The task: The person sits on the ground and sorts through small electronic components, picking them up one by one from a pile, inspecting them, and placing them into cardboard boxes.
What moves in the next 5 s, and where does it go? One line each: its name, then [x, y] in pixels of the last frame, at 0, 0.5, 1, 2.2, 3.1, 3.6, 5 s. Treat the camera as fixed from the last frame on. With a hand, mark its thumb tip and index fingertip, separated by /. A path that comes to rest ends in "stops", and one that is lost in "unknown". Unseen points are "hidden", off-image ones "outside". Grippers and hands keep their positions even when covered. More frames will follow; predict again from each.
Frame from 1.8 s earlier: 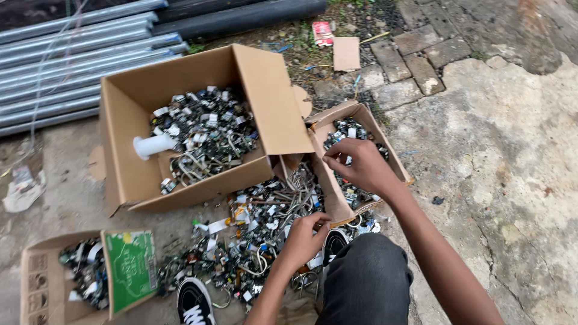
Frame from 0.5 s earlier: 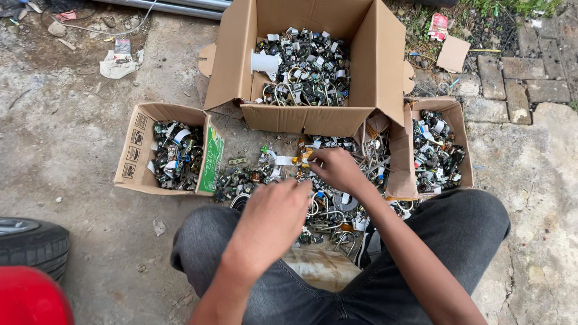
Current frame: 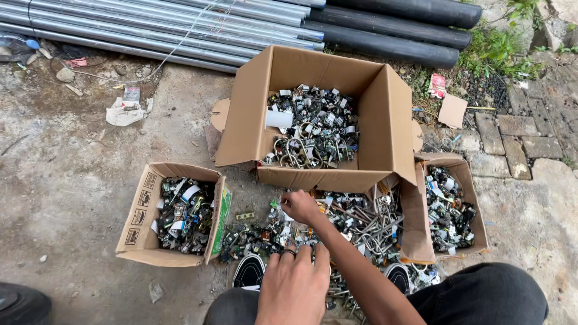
electronic module with green clip and white ribbon cable: [274, 209] [274, 210] hidden [498, 263] [475, 250] [464, 256] [453, 231]
left hand: [314, 276]/[317, 251] [291, 222]/[286, 219] [280, 212]/[281, 208] [504, 292]/[514, 255] [463, 260]/[460, 235] [450, 245]/[450, 256] [437, 238]/[428, 262]
right hand: [284, 204]/[284, 206] [271, 208]/[272, 202] [277, 202]/[275, 204] [498, 244]/[491, 229] [480, 245]/[480, 233] [481, 273]/[481, 254] [466, 264]/[461, 249]

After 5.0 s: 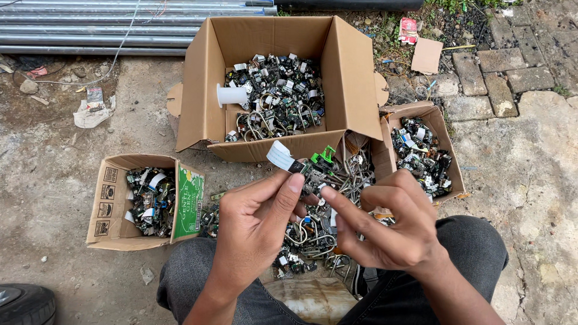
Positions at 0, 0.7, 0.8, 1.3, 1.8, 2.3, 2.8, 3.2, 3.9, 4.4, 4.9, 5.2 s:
electronic module with green clip and white ribbon cable: [313, 173] [308, 166] [306, 169] [312, 164] [313, 163] [315, 162] [313, 161] [314, 162] [319, 164] [333, 177] stops
left hand: [298, 182]/[301, 208] [294, 172]/[305, 196] [292, 173]/[306, 199] [300, 172]/[305, 202] [300, 170]/[307, 192] [304, 172]/[305, 202] [302, 169]/[299, 203] [305, 171]/[300, 204] [309, 171]/[302, 202] [317, 178]/[334, 186] [316, 180]/[332, 168] [316, 184]/[325, 154]
right hand: [342, 204]/[328, 190] [306, 234]/[312, 178] [330, 215]/[343, 152] [315, 242]/[312, 190] [302, 246]/[303, 201] [308, 239]/[309, 187] [311, 240]/[310, 191] [329, 217]/[333, 168] [316, 219]/[321, 177] [327, 191]/[333, 154] [353, 164]/[338, 149] [359, 161]/[340, 145]

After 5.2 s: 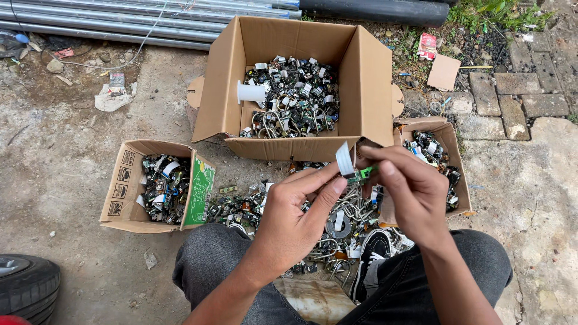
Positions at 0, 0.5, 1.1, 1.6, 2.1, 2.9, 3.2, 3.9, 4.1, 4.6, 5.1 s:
electronic module with green clip and white ribbon cable: [357, 177] [358, 183] [354, 178] [349, 175] [359, 162] [360, 166] [359, 170] [364, 159] [360, 156] stops
left hand: [341, 184]/[351, 157] [348, 197]/[350, 170] [346, 196]/[344, 166] [332, 170]/[335, 193] [335, 203]/[340, 149] [352, 184]/[343, 181] [353, 192]/[345, 164] [354, 178]/[350, 158] [347, 171]/[349, 153] [349, 171]/[344, 152] [347, 160]/[338, 141]
right hand: [383, 167]/[365, 150] [359, 200]/[364, 161] [397, 155]/[380, 149] [357, 188]/[361, 158] [370, 172]/[378, 149] [375, 171]/[379, 153] [375, 172]/[369, 154] [379, 165]/[375, 150] [372, 167]/[374, 150] [375, 162]/[377, 146] [371, 159]/[373, 145]

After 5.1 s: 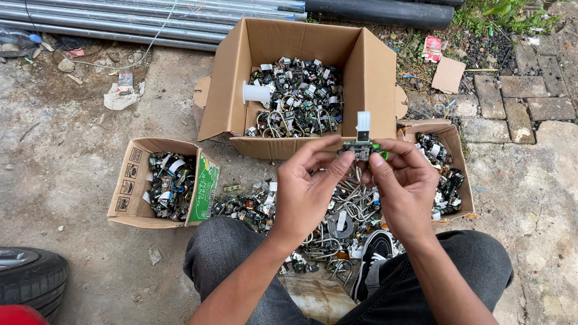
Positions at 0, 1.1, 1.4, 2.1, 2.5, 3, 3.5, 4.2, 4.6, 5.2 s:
electronic module with green clip and white ribbon cable: [361, 150] [349, 151] [352, 155] [347, 153] [324, 133] [307, 107] [296, 108] stops
left hand: [349, 156]/[342, 138] [347, 161]/[340, 126] [345, 152]/[342, 149] [334, 145]/[331, 186] [312, 125]/[313, 160] [285, 136]/[286, 142] [283, 125]/[288, 129] [277, 137]/[282, 138] [261, 187]/[265, 174] [248, 204]/[251, 200]
right hand: [373, 157]/[376, 143] [364, 158]/[364, 143] [381, 152]/[366, 142] [337, 168]/[364, 126] [311, 150]/[334, 109] [301, 119]/[311, 94] [293, 120]/[297, 100] [292, 116]/[292, 114] [289, 162]/[293, 170] [280, 216]/[274, 214]

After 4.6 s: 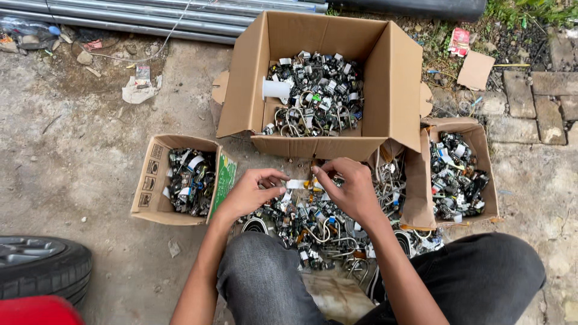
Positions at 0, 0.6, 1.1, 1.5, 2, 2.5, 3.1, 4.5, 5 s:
brass-colored metal bracket with three holes: hidden hidden hidden hidden [260, 180] [328, 179] [404, 198] [388, 197] [386, 201]
left hand: [283, 191]/[288, 178] [265, 203]/[268, 199] [246, 191]/[247, 182] [255, 190]/[254, 181] [252, 188]/[258, 191] [319, 178]/[316, 184] [405, 212]/[408, 197] [388, 207]/[387, 184] [385, 210]/[387, 193]
right hand: [315, 169]/[319, 176] [306, 224]/[301, 222] [262, 204]/[259, 199] [257, 202]/[254, 195] [275, 198]/[272, 190] [336, 192]/[334, 172] [416, 213]/[418, 202] [397, 208]/[405, 188] [401, 205]/[406, 191]

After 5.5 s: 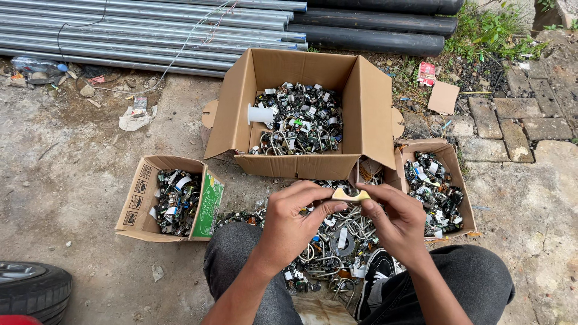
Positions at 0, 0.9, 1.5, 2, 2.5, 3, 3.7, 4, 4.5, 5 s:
left hand: [344, 205]/[339, 193] [341, 208]/[332, 167] [347, 210]/[340, 190] [347, 206]/[344, 185] [354, 213]/[345, 188] [355, 220]/[339, 210] [345, 202]/[340, 198] [351, 214]/[350, 186] [347, 211]/[342, 186] [344, 204]/[340, 183]
right hand: [363, 202]/[357, 186] [352, 213]/[360, 191] [356, 212]/[359, 191] [354, 210]/[362, 192] [357, 210]/[359, 189] [376, 204]/[359, 205] [370, 203]/[363, 218] [377, 197]/[364, 213] [362, 209]/[363, 183] [361, 205]/[362, 182]

